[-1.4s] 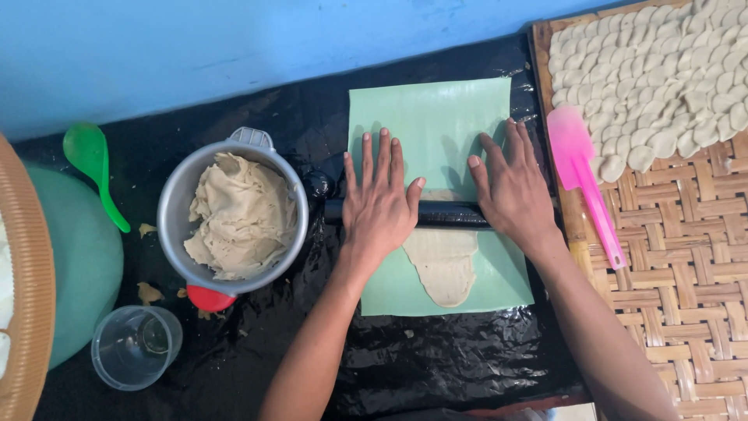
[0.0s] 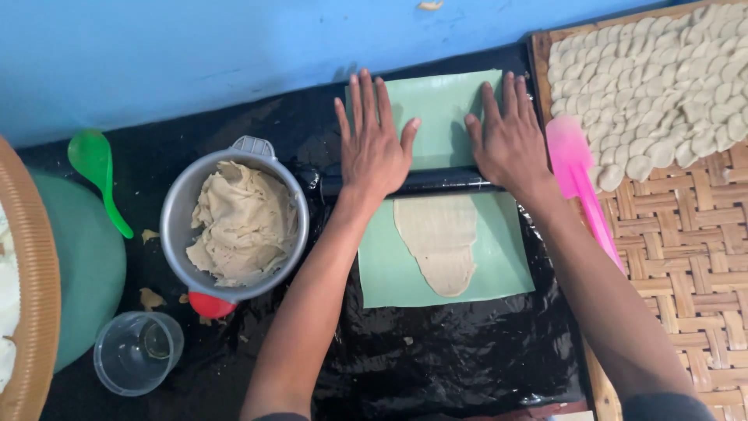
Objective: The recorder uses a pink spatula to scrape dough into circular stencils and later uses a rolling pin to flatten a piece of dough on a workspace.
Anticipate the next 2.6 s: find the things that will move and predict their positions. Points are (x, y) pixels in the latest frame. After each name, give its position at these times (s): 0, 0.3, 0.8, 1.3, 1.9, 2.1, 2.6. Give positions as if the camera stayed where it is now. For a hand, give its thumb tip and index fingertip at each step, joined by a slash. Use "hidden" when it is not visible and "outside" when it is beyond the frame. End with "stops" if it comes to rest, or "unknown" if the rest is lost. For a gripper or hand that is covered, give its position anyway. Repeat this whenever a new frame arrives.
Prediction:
black rolling pin: (414, 182) (414, 188) (417, 213) (416, 266) (419, 305) (417, 299) (416, 282)
left hand: (415, 120)/(377, 81) (412, 167)/(393, 143) (413, 233)/(405, 198) (412, 287)/(398, 249) (418, 330)/(412, 289) (426, 316)/(405, 265) (430, 283)/(399, 228)
right hand: (471, 117)/(490, 82) (468, 134)/(496, 82) (487, 175)/(497, 151) (497, 257)/(503, 229) (483, 304)/(488, 277) (474, 293)/(487, 248) (468, 269)/(486, 222)

